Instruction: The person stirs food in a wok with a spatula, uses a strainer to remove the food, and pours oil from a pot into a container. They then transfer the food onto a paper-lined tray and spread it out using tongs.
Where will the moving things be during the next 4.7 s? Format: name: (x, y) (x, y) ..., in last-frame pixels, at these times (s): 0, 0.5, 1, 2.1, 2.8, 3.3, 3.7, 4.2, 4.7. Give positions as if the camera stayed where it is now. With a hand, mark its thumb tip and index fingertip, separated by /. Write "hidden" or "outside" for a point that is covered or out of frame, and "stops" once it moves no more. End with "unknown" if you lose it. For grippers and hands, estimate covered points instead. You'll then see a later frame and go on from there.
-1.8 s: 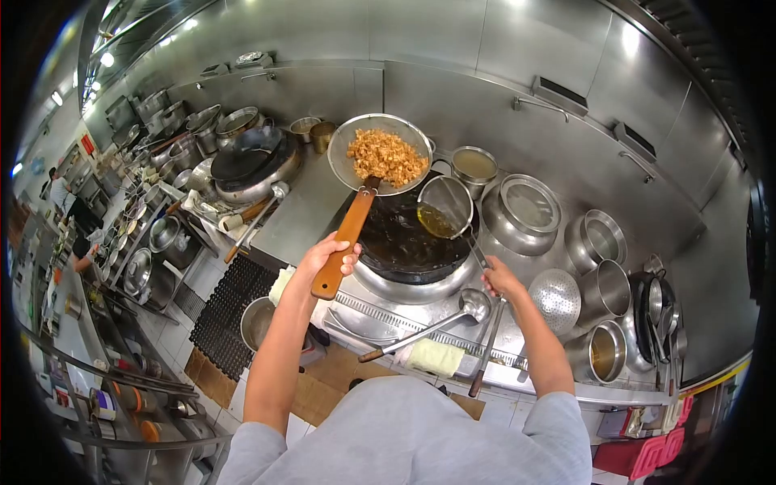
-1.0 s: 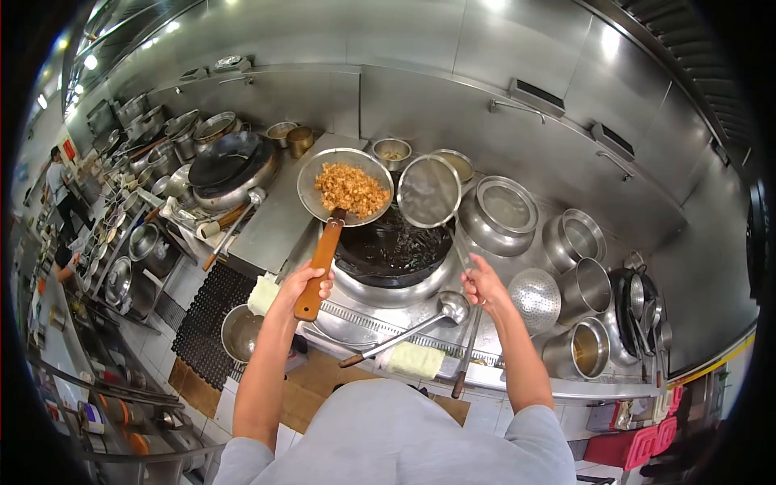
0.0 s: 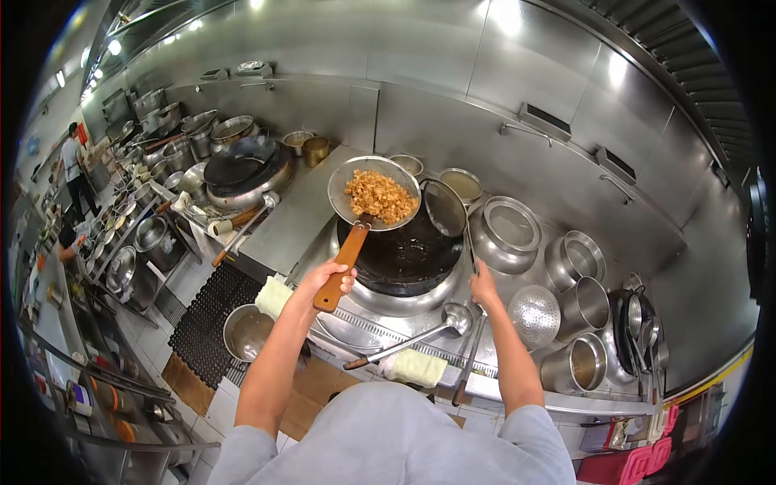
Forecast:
wooden-handled strainer of fried food: (373, 195) (361, 175) (357, 179) (360, 181) (360, 185) (360, 187) (365, 205) (399, 217) (480, 219)
fine mesh skimmer with metal handle: (444, 209) (406, 250) (403, 215) (407, 216) (430, 242) (390, 254) (460, 176) (497, 187) (606, 297)
left hand: (344, 267)/(350, 257) (332, 252)/(340, 242) stops
right hand: (474, 277)/(478, 259) (442, 305)/(439, 296) (421, 279)/(425, 269) (441, 276)/(439, 266) (489, 285)/(485, 272) (465, 306)/(457, 302) (489, 282)/(494, 262) (501, 292)/(506, 280) (584, 340)/(585, 337)

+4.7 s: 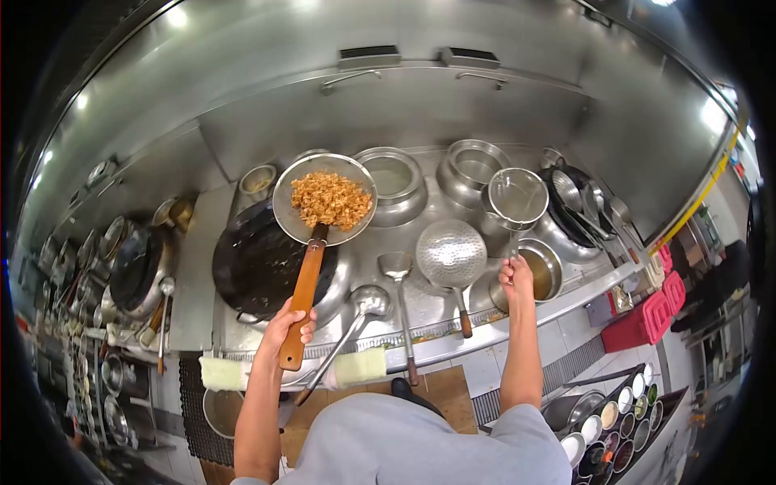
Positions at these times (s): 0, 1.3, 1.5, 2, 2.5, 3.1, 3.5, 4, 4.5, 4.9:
wooden-handled strainer of fried food: (324, 201) (512, 198) stops
fine mesh skimmer with metal handle: (518, 195) (541, 253) (541, 253) (541, 253) (541, 253) (541, 253) (511, 164) (453, 253) stops
left hand: (301, 313)/(306, 297) (418, 285)/(421, 280) (323, 356)/(334, 360) (313, 457)/(316, 462) (307, 456)/(314, 459) (346, 432)/(346, 428) (336, 425)/(336, 421) (337, 421)/(336, 419) (348, 422)/(345, 421) (381, 394)/(386, 394)
right hand: (511, 258)/(512, 253) (512, 332)/(493, 338) (461, 371)/(460, 382) (350, 397)/(347, 393) (391, 416)/(392, 411) (508, 320)/(500, 316) (500, 251)/(498, 246) (465, 328)/(461, 327) (488, 336)/(487, 329) (491, 340)/(489, 333)

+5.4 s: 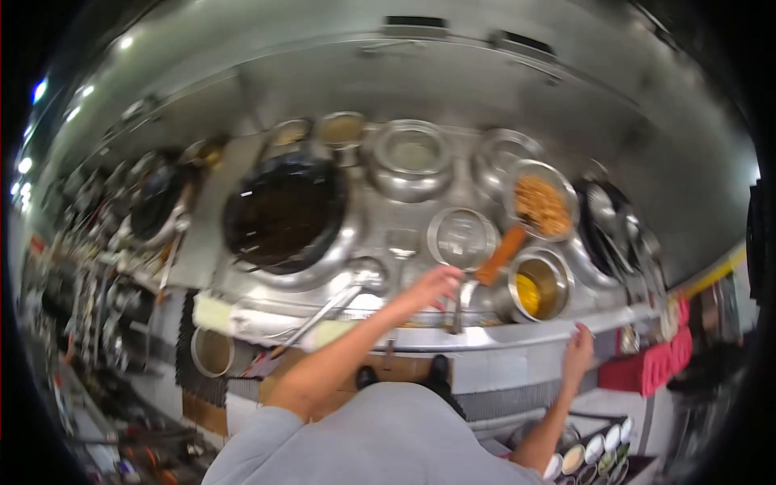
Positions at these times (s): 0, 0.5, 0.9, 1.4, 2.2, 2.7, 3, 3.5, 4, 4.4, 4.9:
wooden-handled strainer of fried food: (541, 202) (539, 203) (538, 174) (464, 157) (455, 165) (455, 175) (448, 181) (449, 173) (481, 163) (524, 181) (545, 202)
small steel oil pot: (536, 287) (532, 288) (528, 284) (584, 250) (581, 208) (583, 205) (580, 205) (585, 208) (556, 283) (536, 285) (539, 285)
left hand: (455, 282)/(460, 277) (517, 266)/(516, 262) (534, 265)/(527, 249) (463, 275)/(455, 254) (455, 295)/(444, 269) (460, 307)/(451, 285) (458, 314)/(449, 291) (454, 307)/(446, 285) (478, 277)/(473, 259) (517, 277)/(511, 260) (500, 279)/(502, 284)
right hand: (574, 337)/(577, 325) (569, 291)/(567, 290) (561, 282)/(568, 281) (609, 229)/(608, 217) (581, 170)/(581, 170) (552, 170)/(551, 170) (540, 171)/(539, 171) (587, 180)/(586, 177) (585, 296)/(591, 279) (563, 299)/(571, 286) (575, 299)/(573, 291)

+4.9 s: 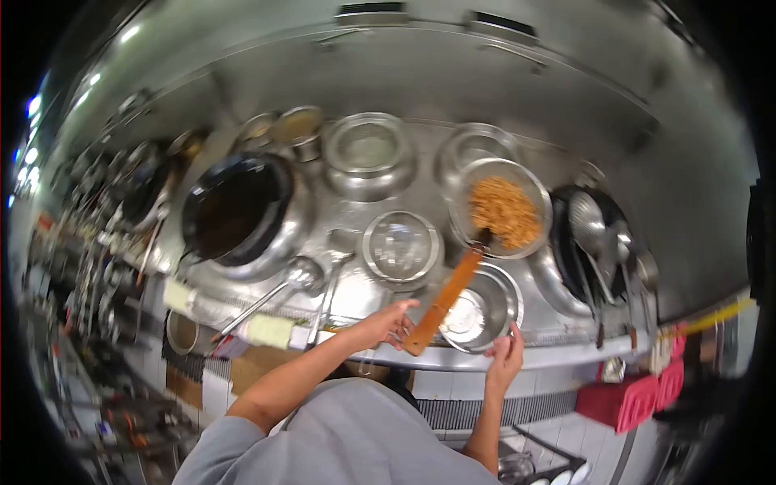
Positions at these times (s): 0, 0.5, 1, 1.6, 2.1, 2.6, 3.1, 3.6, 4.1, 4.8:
left hand: (402, 302)/(415, 306) (282, 381)/(279, 385) (268, 398)/(271, 400) (306, 358)/(312, 362) (360, 322)/(372, 336) (327, 321)/(333, 323) (303, 433)/(308, 434) (305, 476)/(314, 477) (316, 468)/(321, 466) (325, 480)/(330, 478)
right hand: (505, 340)/(507, 328) (457, 333)/(438, 321) (404, 374)/(407, 374) (397, 424)/(393, 424) (406, 392)/(408, 387) (365, 460)/(367, 458) (307, 479)/(314, 480) outside outside outside

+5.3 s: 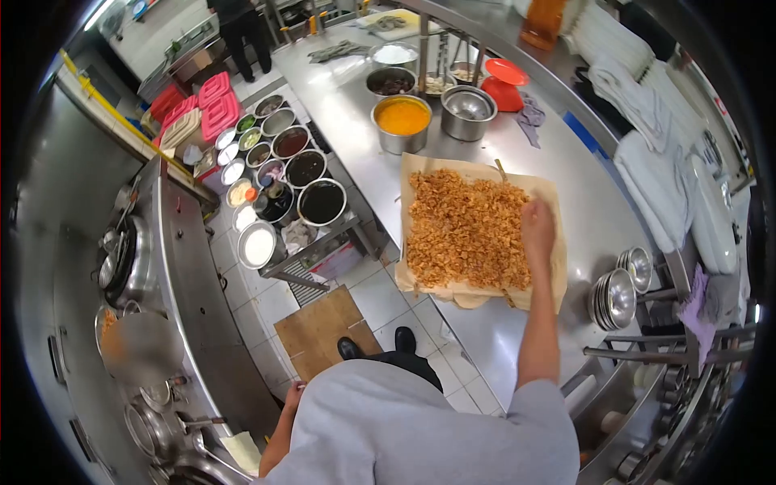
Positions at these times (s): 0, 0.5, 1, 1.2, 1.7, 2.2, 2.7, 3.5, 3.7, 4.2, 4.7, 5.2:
paper-lined tray of fried food: (477, 232) (483, 231) (493, 245) (489, 253) (487, 267) (487, 260) stops
left hand: (305, 385)/(304, 382) (304, 370)/(304, 366) (306, 372)/(308, 369) (306, 372)/(308, 370) (302, 361)/(304, 358) (302, 389)/(303, 387) (301, 404)/(301, 400) (311, 397)/(310, 395) (310, 415)/(310, 414) (312, 416)/(311, 413) (304, 448)/(307, 444) (280, 462)/(281, 459)
right hand: (523, 208)/(532, 194) (402, 229)/(406, 226) (443, 292)/(442, 290) (472, 331)/(470, 326) (507, 343)/(505, 336) (402, 205)/(401, 199) (386, 200)/(384, 200) (504, 245)/(507, 235) (421, 255)/(419, 250) (348, 337)/(350, 338) (234, 397)/(236, 392) (218, 422)/(222, 418)

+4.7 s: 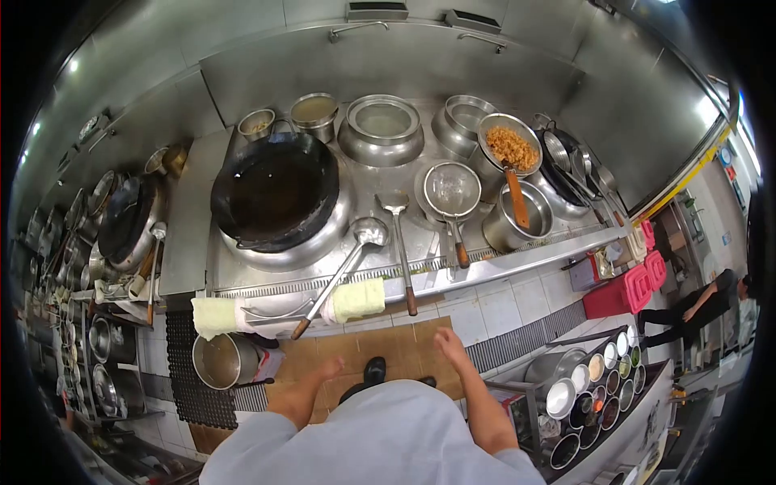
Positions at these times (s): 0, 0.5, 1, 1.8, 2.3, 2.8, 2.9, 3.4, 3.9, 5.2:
long dark tongs: (253, 383) (253, 383) (253, 383) (253, 383) (258, 386) (262, 389) (262, 389) (234, 385) (374, 313) (393, 214)
left hand: (343, 365)/(344, 365) (339, 347)/(340, 347) (377, 335)/(372, 332) (281, 395)/(273, 391) unknown
right hand: (437, 336)/(437, 332) (409, 298)/(410, 301) (420, 297)/(418, 292) (417, 321)/(423, 322) unknown

